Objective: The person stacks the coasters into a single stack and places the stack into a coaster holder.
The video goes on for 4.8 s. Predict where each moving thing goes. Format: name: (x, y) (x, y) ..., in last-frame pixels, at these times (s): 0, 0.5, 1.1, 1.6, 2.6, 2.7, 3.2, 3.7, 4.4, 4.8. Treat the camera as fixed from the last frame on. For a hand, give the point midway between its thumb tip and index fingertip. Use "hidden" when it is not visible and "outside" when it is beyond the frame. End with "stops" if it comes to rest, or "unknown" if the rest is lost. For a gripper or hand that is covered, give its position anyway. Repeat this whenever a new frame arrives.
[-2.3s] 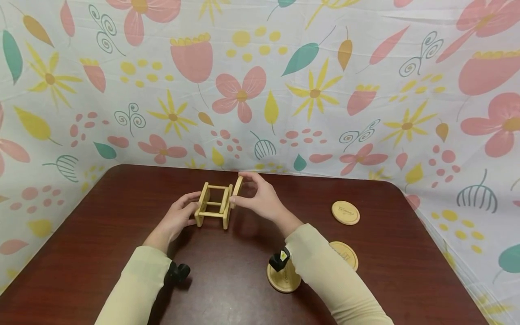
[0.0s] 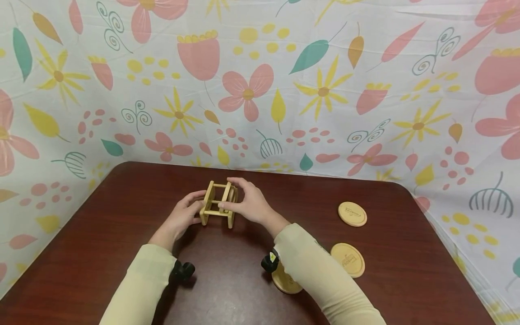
right hand: (231, 190) (231, 191) (231, 195) (231, 194) (240, 197) (242, 198) (250, 203) (261, 211) (275, 220) (282, 230)

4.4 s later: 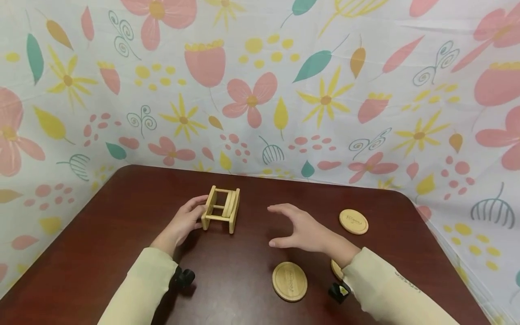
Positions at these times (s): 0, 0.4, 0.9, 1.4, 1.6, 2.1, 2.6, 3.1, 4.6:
round wooden coaster: (289, 281) (289, 281) (289, 281) (289, 281) (289, 281) (289, 281) (289, 281) (290, 281) (283, 266)
right hand: (277, 226) (283, 235) (289, 249) (291, 262) (291, 266) (292, 275) (292, 280) (292, 282) (285, 265)

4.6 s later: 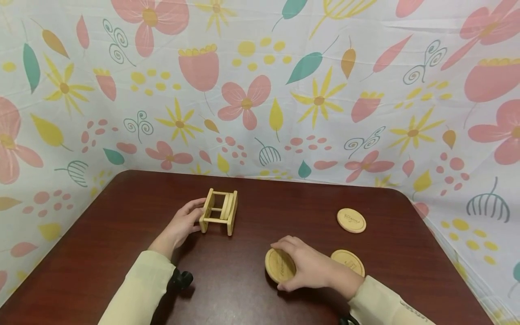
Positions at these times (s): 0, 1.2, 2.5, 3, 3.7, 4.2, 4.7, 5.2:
round wooden coaster: (280, 266) (270, 247) (257, 226) (253, 219) (244, 213) (239, 209) (232, 206) (228, 203)
right hand: (283, 265) (274, 245) (264, 224) (260, 218) (251, 212) (245, 208) (239, 205) (235, 202)

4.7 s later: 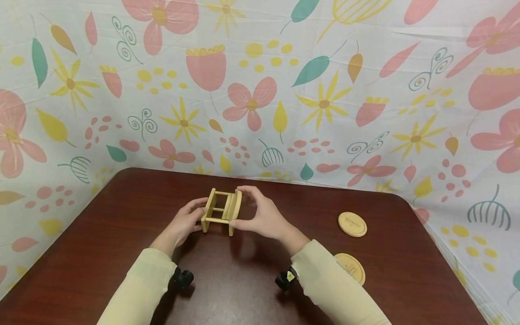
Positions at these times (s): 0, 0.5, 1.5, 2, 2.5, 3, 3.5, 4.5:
round wooden coaster: (236, 206) (231, 203) (225, 201) stops
right hand: (242, 205) (239, 202) (232, 199) stops

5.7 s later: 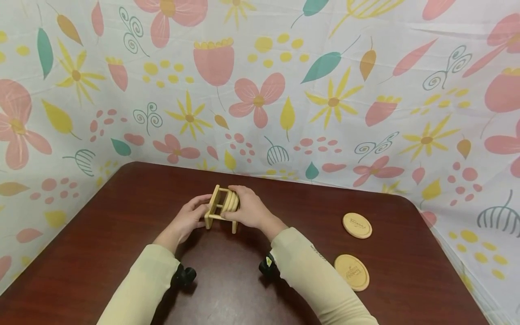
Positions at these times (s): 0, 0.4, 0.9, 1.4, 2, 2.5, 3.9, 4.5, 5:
right hand: (234, 200) (235, 198) (239, 198) (243, 200) (250, 203) (259, 204) (280, 213) (293, 220) (303, 225)

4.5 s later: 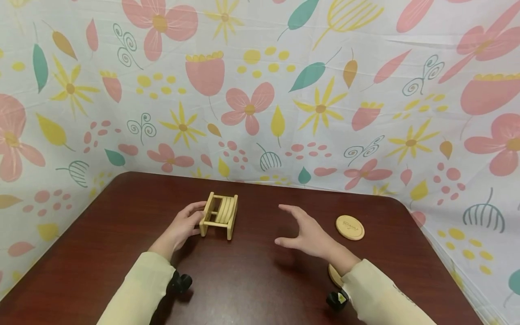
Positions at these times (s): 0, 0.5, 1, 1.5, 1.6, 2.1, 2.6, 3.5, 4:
round wooden coaster: (336, 275) (336, 275) (336, 275) (336, 275) (336, 275) (336, 275) (336, 275) (336, 275) (346, 272)
right hand: (286, 223) (296, 227) (305, 231) (314, 236) (315, 237) (323, 242) (334, 253) (344, 271) (345, 272)

